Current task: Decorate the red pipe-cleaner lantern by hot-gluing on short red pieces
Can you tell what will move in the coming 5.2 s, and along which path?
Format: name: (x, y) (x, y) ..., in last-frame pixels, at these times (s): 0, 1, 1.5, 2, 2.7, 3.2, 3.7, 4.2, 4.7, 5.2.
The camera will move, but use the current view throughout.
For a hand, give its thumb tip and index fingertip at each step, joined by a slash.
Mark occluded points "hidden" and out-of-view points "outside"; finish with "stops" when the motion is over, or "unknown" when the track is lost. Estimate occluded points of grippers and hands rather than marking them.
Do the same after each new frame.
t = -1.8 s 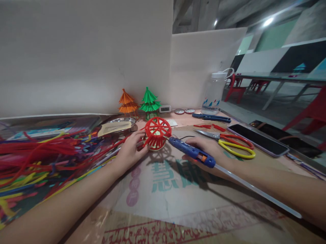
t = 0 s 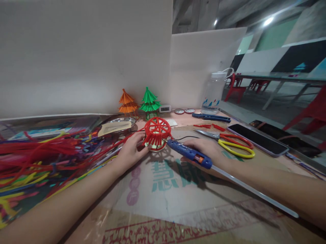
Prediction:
blue hot glue gun: (189, 152) (191, 151) (191, 150) (183, 110) (178, 115) stops
short red pipe-cleaner piece: hidden hidden hidden hidden (142, 148) (163, 160) (165, 161) (172, 139) (168, 142) (170, 142)
left hand: (150, 145)/(150, 138) (150, 146)/(150, 138) (152, 146)/(153, 138) (146, 143)/(149, 141) (142, 148)/(140, 153) (157, 159)/(162, 162) (159, 162)/(163, 162) (156, 151)/(153, 133) (157, 150)/(157, 139) (155, 151)/(155, 142)
right hand: (183, 157)/(178, 146) (182, 156)/(180, 146) (182, 157)/(182, 146) (180, 115)/(183, 117) (184, 124)/(185, 119) (166, 165)/(163, 168) (166, 163)/(170, 170) (173, 144)/(174, 151) (170, 147)/(171, 155) (172, 147)/(173, 155)

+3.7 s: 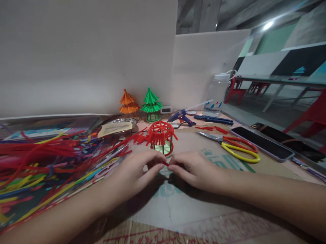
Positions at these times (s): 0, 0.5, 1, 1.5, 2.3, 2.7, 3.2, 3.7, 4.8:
short red pipe-cleaner piece: (168, 165) (175, 142) (170, 144) (173, 146) (170, 148) (170, 148) (170, 148) hidden hidden
left hand: (162, 166)/(166, 166) (157, 154)/(155, 135) (158, 152)/(158, 141) (156, 153)/(157, 144) (157, 153)/(154, 147) (156, 153)/(155, 147) (156, 154)/(156, 147) (133, 137)/(138, 136) (142, 145)/(143, 144)
right hand: (169, 167)/(172, 174) (176, 147)/(177, 155) (173, 151)/(174, 158) (176, 150)/(176, 159) (173, 152)/(172, 161) (172, 152)/(173, 161) (171, 152)/(174, 162) (172, 168)/(178, 177) (202, 113)/(202, 122)

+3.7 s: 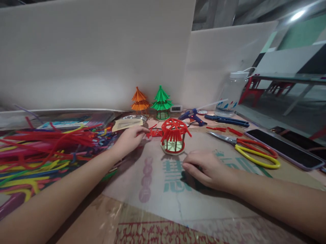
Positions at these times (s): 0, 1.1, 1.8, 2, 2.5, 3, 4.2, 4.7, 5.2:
red pipe-cleaner lantern: (173, 136) (173, 136) (174, 137) (173, 136) (167, 133) stops
blue hot glue gun: (191, 115) (191, 115) (190, 116) (196, 114) (223, 141) hidden (205, 153) stops
left hand: (145, 133)/(149, 133) (152, 142)/(154, 141) (167, 150)/(169, 141) (169, 150)/(168, 141) (161, 145)/(160, 137) (155, 143)/(156, 137) stops
right hand: (183, 165)/(189, 175) (216, 112)/(216, 122) (192, 122)/(193, 119) (196, 120)/(197, 120) (206, 147)/(200, 142) unknown

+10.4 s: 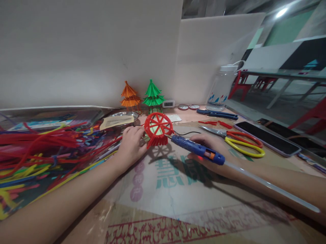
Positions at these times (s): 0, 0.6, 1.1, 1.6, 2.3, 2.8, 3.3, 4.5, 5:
blue hot glue gun: (197, 149) (194, 108) (182, 109) stops
short red pipe-cleaner piece: hidden hidden hidden (200, 122) (190, 121) (177, 137) (173, 140) stops
left hand: (148, 141)/(149, 134) (155, 145)/(155, 137) (157, 145)/(153, 137) (157, 143)/(154, 129) (159, 148)/(157, 134) (158, 146)/(155, 132) (158, 147)/(155, 133) (158, 147)/(155, 136) (157, 147)/(155, 136)
right hand: (188, 156)/(186, 144) (188, 113)/(189, 118) (183, 116)/(183, 112) (204, 122)/(202, 123) (186, 126)/(184, 125) (178, 143)/(182, 157) (175, 145)/(180, 158) (170, 147)/(174, 158) (170, 145)/(173, 157)

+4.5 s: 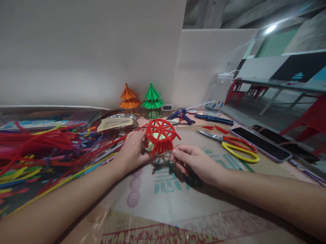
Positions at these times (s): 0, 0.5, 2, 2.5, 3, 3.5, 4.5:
blue hot glue gun: (180, 115) (180, 115) (180, 115) (180, 115) (180, 115) (181, 115) (202, 145)
left hand: (156, 151)/(154, 140) (155, 150)/(153, 139) (152, 148)/(154, 140) (155, 149)/(155, 141) (158, 154)/(157, 139) (155, 148)/(154, 141) (150, 145)/(146, 138)
right hand: (169, 151)/(173, 162) (169, 149)/(172, 161) (181, 151)/(186, 152) (174, 144)/(183, 150) (189, 121)/(189, 113) (181, 120)/(182, 120) (189, 152)/(193, 149)

